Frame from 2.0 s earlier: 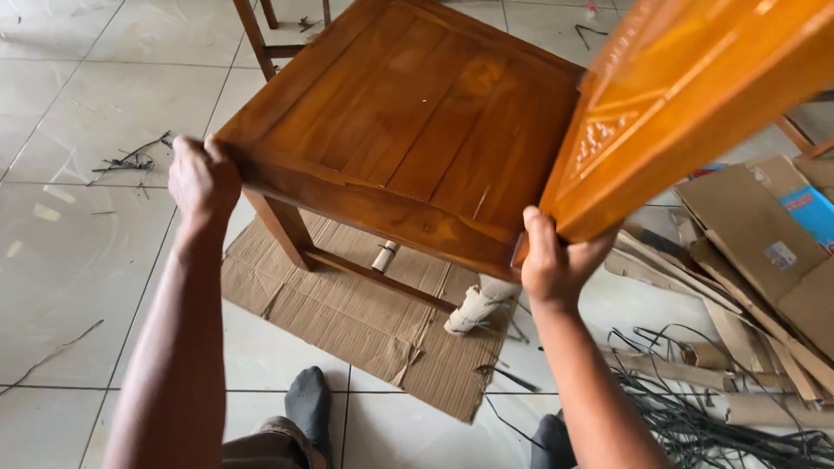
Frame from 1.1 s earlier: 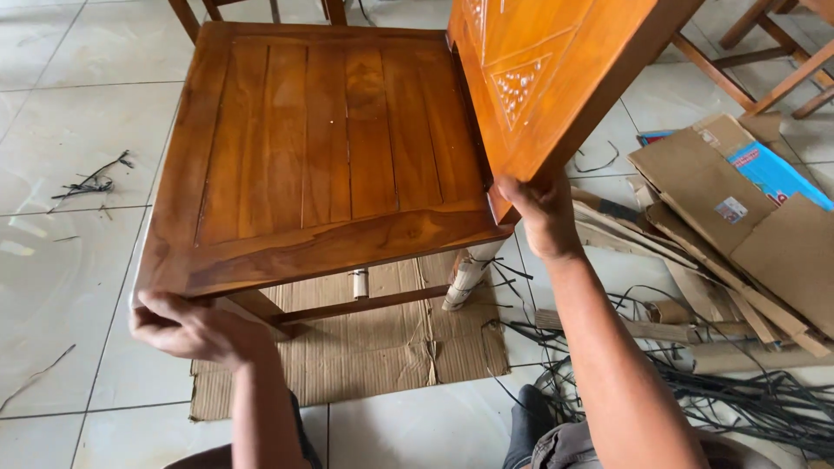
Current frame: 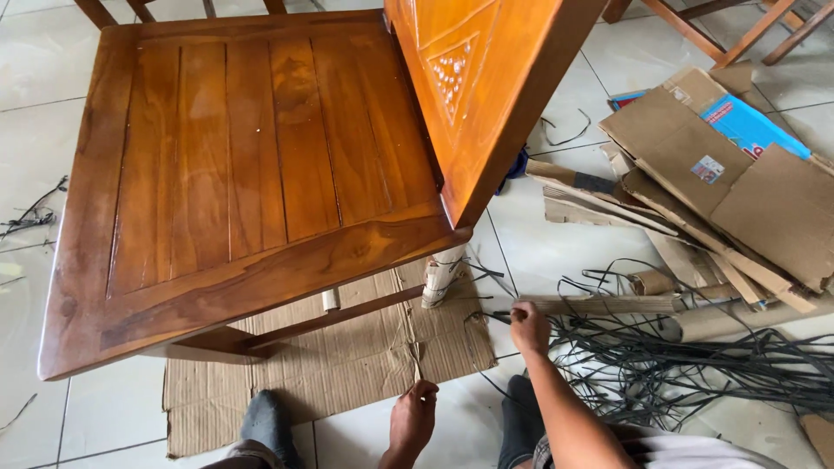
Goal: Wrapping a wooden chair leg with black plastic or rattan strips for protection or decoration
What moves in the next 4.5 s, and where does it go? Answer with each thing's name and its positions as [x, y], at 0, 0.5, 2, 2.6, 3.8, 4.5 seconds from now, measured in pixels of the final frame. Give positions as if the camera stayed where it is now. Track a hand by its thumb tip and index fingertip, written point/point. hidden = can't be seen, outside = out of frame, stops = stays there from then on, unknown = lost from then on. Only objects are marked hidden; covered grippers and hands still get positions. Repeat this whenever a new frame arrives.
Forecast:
long rolled cardboard sleeve: [599, 305] [608, 301] [426, 403] [316, 412] [279, 380] [271, 365]
left hand: [430, 396]/[433, 393] [429, 398]/[432, 395] [442, 412]/[433, 374] [373, 374]/[371, 356] [348, 330]/[347, 334] [331, 317]/[340, 335]
right hand: [514, 311]/[514, 307] [535, 309]/[535, 293] [398, 456]/[396, 462] [428, 388]/[420, 395] [407, 345]/[401, 330] [397, 328]/[392, 314]

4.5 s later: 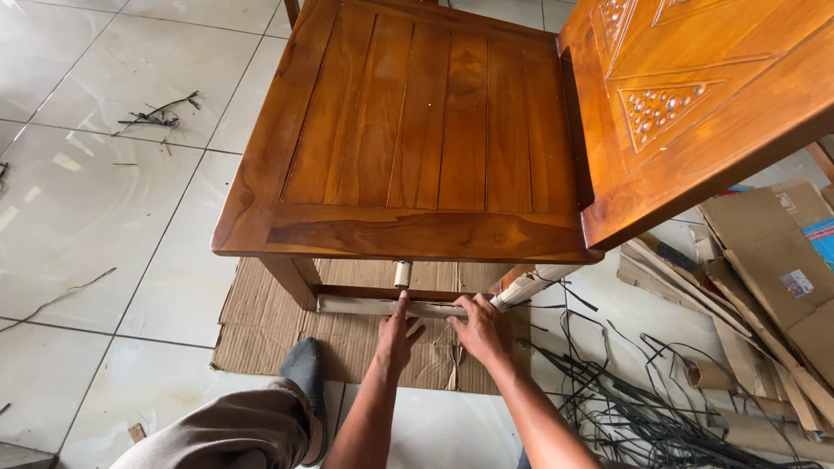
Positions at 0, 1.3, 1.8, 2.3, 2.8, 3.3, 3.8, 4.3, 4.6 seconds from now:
long rolled cardboard sleeve: [394, 307] [395, 302] [396, 305] [397, 295] stops
black plastic tying strip: [439, 309] [429, 301] [432, 305] [430, 294] [438, 291] [405, 304] [425, 302] [426, 300] [431, 295]
left hand: [406, 290]/[399, 311] [370, 298]/[373, 293] [387, 293]/[376, 296] [387, 292]/[374, 292] [387, 290]/[379, 296] [386, 307]/[387, 288] [385, 291]/[384, 291] [435, 317]/[432, 309] [451, 323]/[457, 297]
right hand: [454, 323]/[454, 309] [447, 313]/[456, 301] [453, 315]/[456, 313] [455, 303]/[460, 292] [482, 275]/[478, 274] [383, 332]/[384, 334] [463, 317]/[468, 287] [467, 310]/[464, 287] [470, 308]/[467, 285]

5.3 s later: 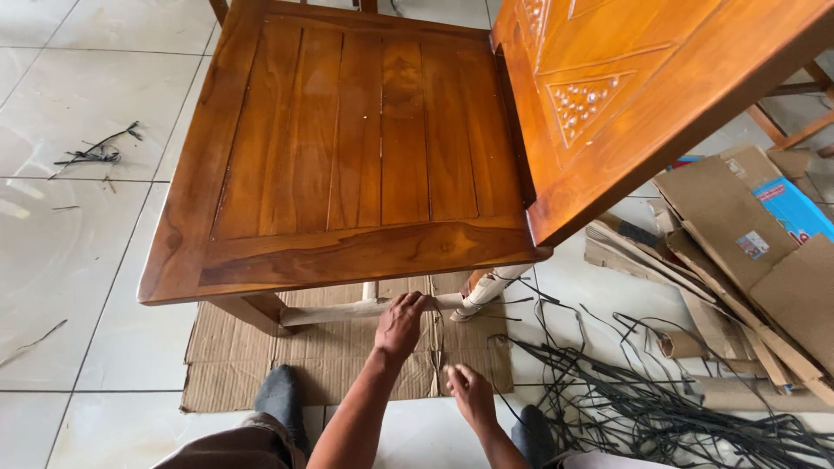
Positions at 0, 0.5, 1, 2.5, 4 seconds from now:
black plastic tying strip: [439, 341] [441, 348] [437, 318] [436, 319] [436, 294]
left hand: [417, 308]/[432, 304] [420, 309]/[421, 299] [437, 308]/[432, 305] [438, 289]/[418, 278] [441, 309]/[437, 307]
right hand: [450, 370]/[443, 375] [455, 368]/[444, 381] [447, 329]/[437, 334] [442, 307]/[442, 314] [439, 287]/[443, 287]

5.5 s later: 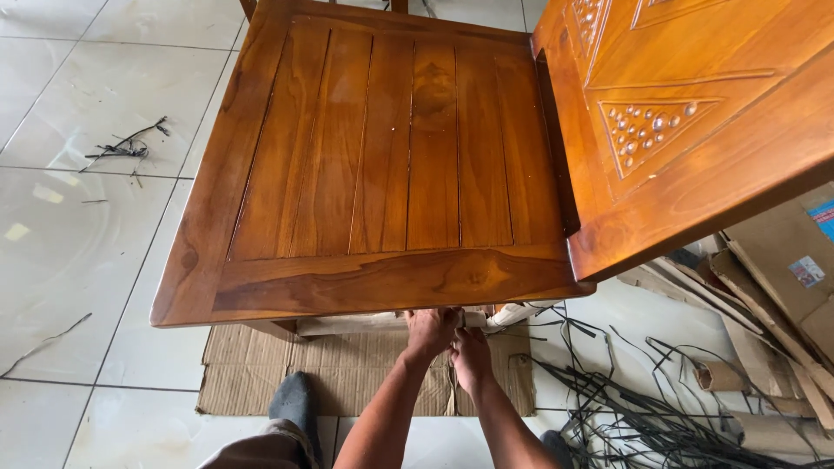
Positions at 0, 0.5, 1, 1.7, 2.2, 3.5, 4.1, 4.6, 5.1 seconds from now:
left hand: [459, 313]/[448, 304] [458, 309]/[446, 304] [465, 319]/[449, 310] [461, 323]/[458, 321] [457, 325]/[458, 325] [465, 327]/[464, 325] [465, 325]/[463, 325] stops
right hand: [457, 328]/[456, 330] [459, 324]/[452, 325] [470, 324]/[462, 331] [462, 346]/[460, 340] [464, 345]/[469, 341] [470, 338]/[472, 330] [472, 338]/[473, 328] [465, 346]/[461, 339] [467, 333]/[462, 325]

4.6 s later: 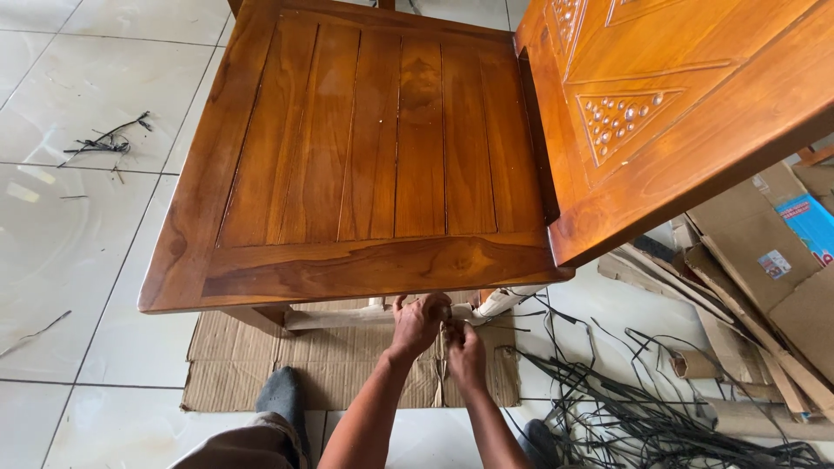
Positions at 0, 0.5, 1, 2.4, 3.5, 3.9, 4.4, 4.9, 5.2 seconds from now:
right hand: [453, 337]/[449, 331] [455, 324]/[451, 317] [456, 342]/[458, 332] [459, 345]/[453, 330] [458, 339]/[448, 329] [459, 320]/[456, 316] [451, 321]/[451, 320] stops

